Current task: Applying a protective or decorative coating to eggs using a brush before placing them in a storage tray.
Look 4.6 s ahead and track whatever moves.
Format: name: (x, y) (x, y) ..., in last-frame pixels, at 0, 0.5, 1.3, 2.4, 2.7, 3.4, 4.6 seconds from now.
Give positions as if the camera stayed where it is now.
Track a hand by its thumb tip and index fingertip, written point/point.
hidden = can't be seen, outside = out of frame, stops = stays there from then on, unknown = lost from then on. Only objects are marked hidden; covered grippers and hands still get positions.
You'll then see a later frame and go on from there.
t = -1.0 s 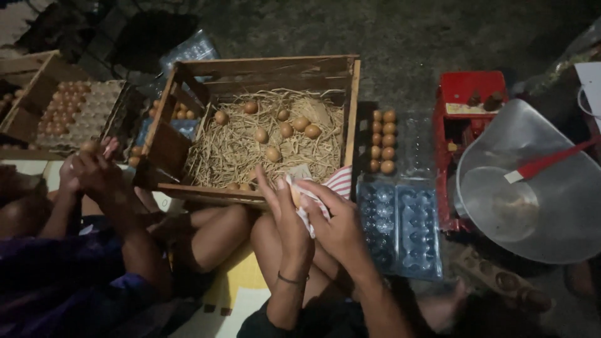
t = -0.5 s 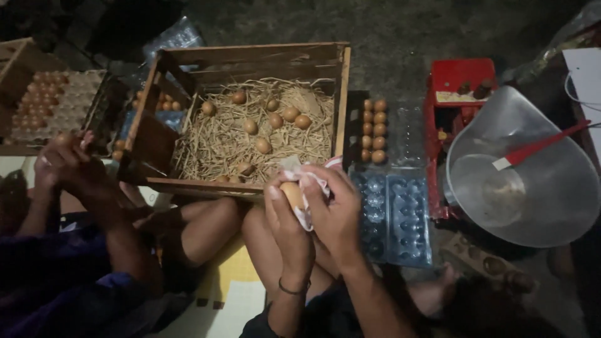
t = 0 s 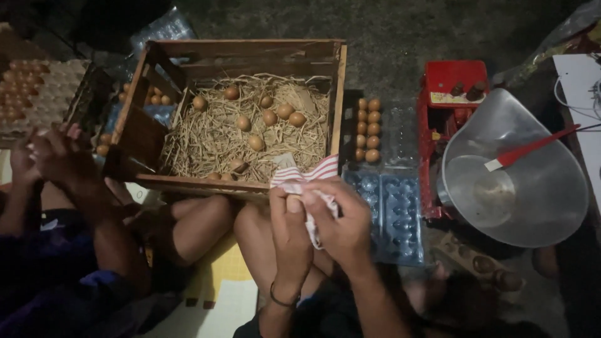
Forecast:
brown egg: (296, 201) (293, 186) (305, 205) (295, 193) (311, 204) (313, 211) (288, 197)
red and white striped cloth: (308, 188) (316, 196) (320, 198) (311, 203) (317, 203) (322, 211) (339, 189)
left hand: (294, 204)/(301, 185) (291, 189)/(295, 168) (320, 206)/(313, 185) (283, 191)/(294, 178) (306, 208)/(309, 182) (307, 220)/(311, 182) (261, 196)/(290, 176)
right hand: (306, 198)/(304, 187) (303, 192)/(302, 186) (322, 183)/(316, 180) (306, 191)/(302, 181) (327, 179)/(316, 174) (338, 184)/(329, 174) (384, 186)/(401, 156)

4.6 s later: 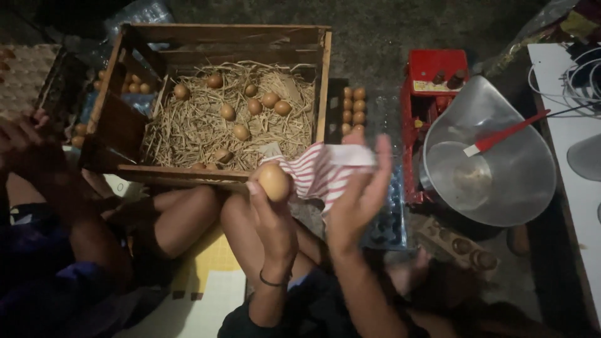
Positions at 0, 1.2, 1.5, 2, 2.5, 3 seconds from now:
brown egg: (273, 182) (310, 196) (298, 183) (312, 193) (293, 182) (287, 190)
red and white striped cloth: (324, 173) (306, 184) (301, 173) (309, 181) (300, 178) (299, 177)
left hand: (247, 181)/(276, 161) (307, 184)/(326, 185) (280, 172)/(303, 161) (300, 183)/(322, 173) (290, 183)/(306, 174) (262, 172)/(291, 173)
right hand: (368, 167)/(384, 138) (332, 160)/(307, 158) (312, 165)/(315, 151) (329, 159)/(318, 164) (303, 177)/(307, 170) (293, 181)/(296, 172)

